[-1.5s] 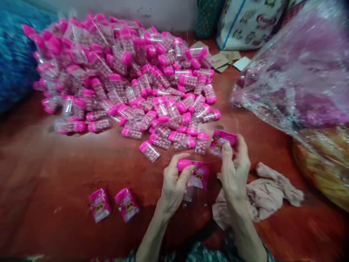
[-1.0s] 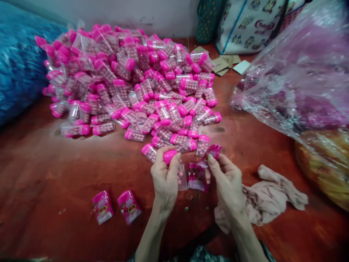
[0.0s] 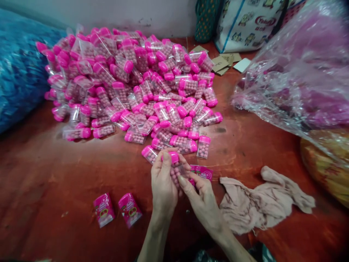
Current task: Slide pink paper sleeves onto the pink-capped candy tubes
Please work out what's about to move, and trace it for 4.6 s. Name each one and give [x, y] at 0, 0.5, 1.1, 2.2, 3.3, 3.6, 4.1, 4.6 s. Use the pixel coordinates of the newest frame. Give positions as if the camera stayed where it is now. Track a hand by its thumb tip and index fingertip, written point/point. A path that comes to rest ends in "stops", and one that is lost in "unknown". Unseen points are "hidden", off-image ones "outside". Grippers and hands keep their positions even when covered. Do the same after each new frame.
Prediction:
pink-capped clear candy tube: [177, 170] [175, 172] [181, 170] [183, 169] [182, 174] [190, 179] [186, 175] [185, 173]
pink printed sleeve: [191, 182] [192, 180] [197, 175] hidden [206, 175] [205, 179] [205, 177] [199, 179]
left hand: [169, 153]/[175, 153] [166, 156]/[176, 155] [170, 155]/[181, 151] [177, 157]/[186, 158] [187, 168]/[189, 169] [203, 190]/[199, 176] [193, 181]/[191, 175] [186, 174]/[188, 170]
right hand: [181, 179]/[177, 183] [180, 176]/[178, 186] [188, 172]/[185, 184] [185, 176]/[181, 180] [196, 177]/[195, 172] [193, 179]/[188, 172] [195, 175]/[191, 172] [195, 179]/[186, 165]

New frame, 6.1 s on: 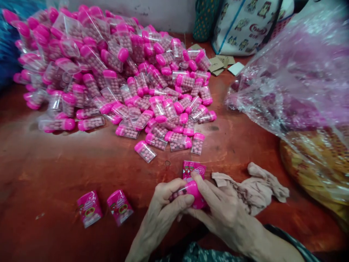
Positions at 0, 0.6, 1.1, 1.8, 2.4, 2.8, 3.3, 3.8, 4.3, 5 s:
pink-capped clear candy tube: [185, 193] [192, 180] [189, 179] [164, 175] stops
pink printed sleeve: [200, 201] [208, 190] [210, 176] [204, 188] [219, 200] [229, 208] [193, 213] [185, 217] [182, 218] [174, 214]
beige cloth rag: [254, 191] [254, 191] [254, 191] [254, 191] [249, 197] [274, 206] [256, 199] [251, 199] stops
left hand: [195, 195]/[196, 203] [189, 176]/[194, 182] [190, 176]/[196, 181] [172, 180]/[169, 168] [234, 203]/[238, 197] [210, 204]/[220, 202] [185, 207]/[181, 204] [178, 218]/[175, 212] [171, 214]/[171, 210] [164, 213]/[159, 207]
right hand: [192, 206]/[191, 173] [196, 188]/[185, 164] [209, 167]/[196, 164] [200, 178]/[198, 187] unknown

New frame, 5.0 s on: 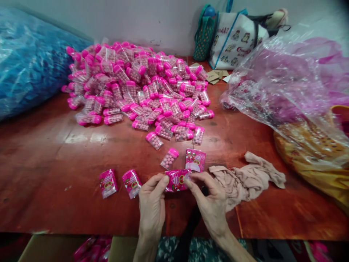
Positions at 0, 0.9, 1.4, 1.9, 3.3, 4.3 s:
pink-capped clear candy tube: [170, 159] [170, 159] [170, 159] [170, 159] [168, 160] [176, 179]
pink printed sleeve: [177, 180] [180, 185] [179, 190] [179, 193] [165, 205] [142, 193]
left hand: [169, 177]/[166, 176] [170, 182]/[170, 182] [177, 188]/[173, 188] [181, 189]/[182, 184] [165, 199]/[166, 188] [145, 190]/[141, 181]
right hand: [188, 181]/[189, 179] [192, 180]/[195, 188] [192, 181]/[190, 186] [193, 183]/[189, 192] [165, 171]/[163, 161] [174, 184]/[175, 166]

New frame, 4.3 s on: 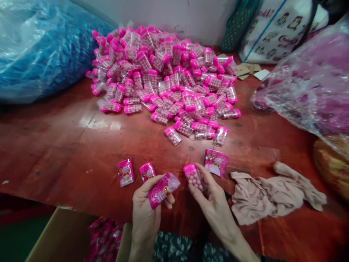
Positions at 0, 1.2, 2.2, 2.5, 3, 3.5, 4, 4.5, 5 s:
pink-capped clear candy tube: [194, 179] [196, 194] [198, 186] [197, 188] [194, 185] [194, 183] [193, 178] [199, 184] [190, 181]
pink printed sleeve: [163, 190] [179, 194] [176, 175] [179, 173] [180, 165] [178, 165] [183, 160] [186, 165] [175, 166]
left hand: [166, 188]/[163, 177] [180, 192]/[183, 181] [184, 176]/[185, 174] [189, 177]/[188, 177] [188, 180]/[190, 176] [190, 178]/[190, 174] [187, 172]/[190, 169] [193, 179]/[196, 175] [192, 179]/[193, 173]
right hand: [194, 185]/[196, 165] [208, 197]/[197, 183] [200, 194]/[198, 174] [197, 194]/[199, 174] [199, 190]/[194, 168] [195, 192]/[203, 167] [197, 183]/[196, 164] [198, 190]/[203, 168] [197, 187]/[194, 167]

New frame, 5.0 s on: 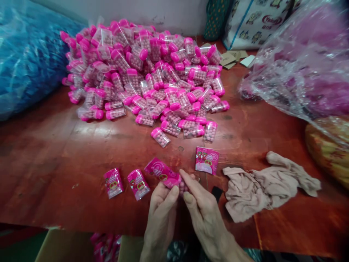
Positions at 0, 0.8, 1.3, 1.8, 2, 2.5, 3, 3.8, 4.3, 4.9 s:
pink-capped clear candy tube: [179, 185] [187, 190] [191, 193] [189, 187] [189, 185] [185, 183] [186, 183] [187, 182] stops
pink printed sleeve: [161, 172] [199, 171] [209, 172] [204, 170] [201, 162] [189, 160] [190, 162] [190, 160] stops
left hand: [179, 184]/[181, 177] [196, 193]/[196, 199] [201, 196]/[201, 191] [199, 189]/[199, 193] [195, 185]/[195, 186] [183, 176]/[186, 179] [185, 179]/[186, 187] [183, 175]/[188, 189] [186, 178]/[189, 192] [184, 175]/[188, 188]
right hand: [185, 192]/[181, 170] [187, 184]/[188, 185] [198, 180]/[195, 178] [194, 179]/[190, 175] [201, 174]/[193, 174] [195, 181]/[187, 178] [200, 181]/[194, 174] [204, 175]/[197, 170] [202, 178]/[194, 176] [202, 176]/[195, 170]

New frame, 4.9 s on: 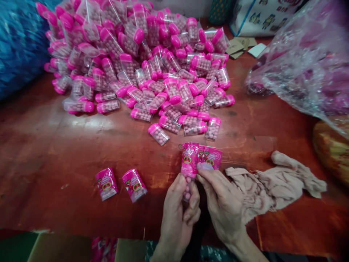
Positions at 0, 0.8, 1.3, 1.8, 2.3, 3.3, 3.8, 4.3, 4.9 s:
pink-capped clear candy tube: [188, 183] [190, 186] [192, 188] [192, 186] [186, 191] [196, 183] [196, 183] [191, 180] [189, 177]
pink printed sleeve: [190, 159] [192, 161] [197, 162] [197, 162] [193, 165] [183, 164] [185, 163] [182, 159] [181, 157]
left hand: [185, 178]/[189, 191] [185, 178]/[191, 196] [188, 179]/[192, 200] [188, 179]/[192, 200] [193, 189]/[191, 194] [187, 183]/[189, 180] [183, 180]/[188, 175] [181, 178]/[185, 175] [179, 174]/[183, 176]
right hand: [204, 180]/[197, 173] [204, 175]/[198, 178] [204, 175]/[205, 182] [207, 177]/[204, 187] [193, 181]/[186, 182] [200, 191]/[196, 171] [201, 188]/[196, 167] [197, 186]/[192, 166] [193, 185]/[190, 164]

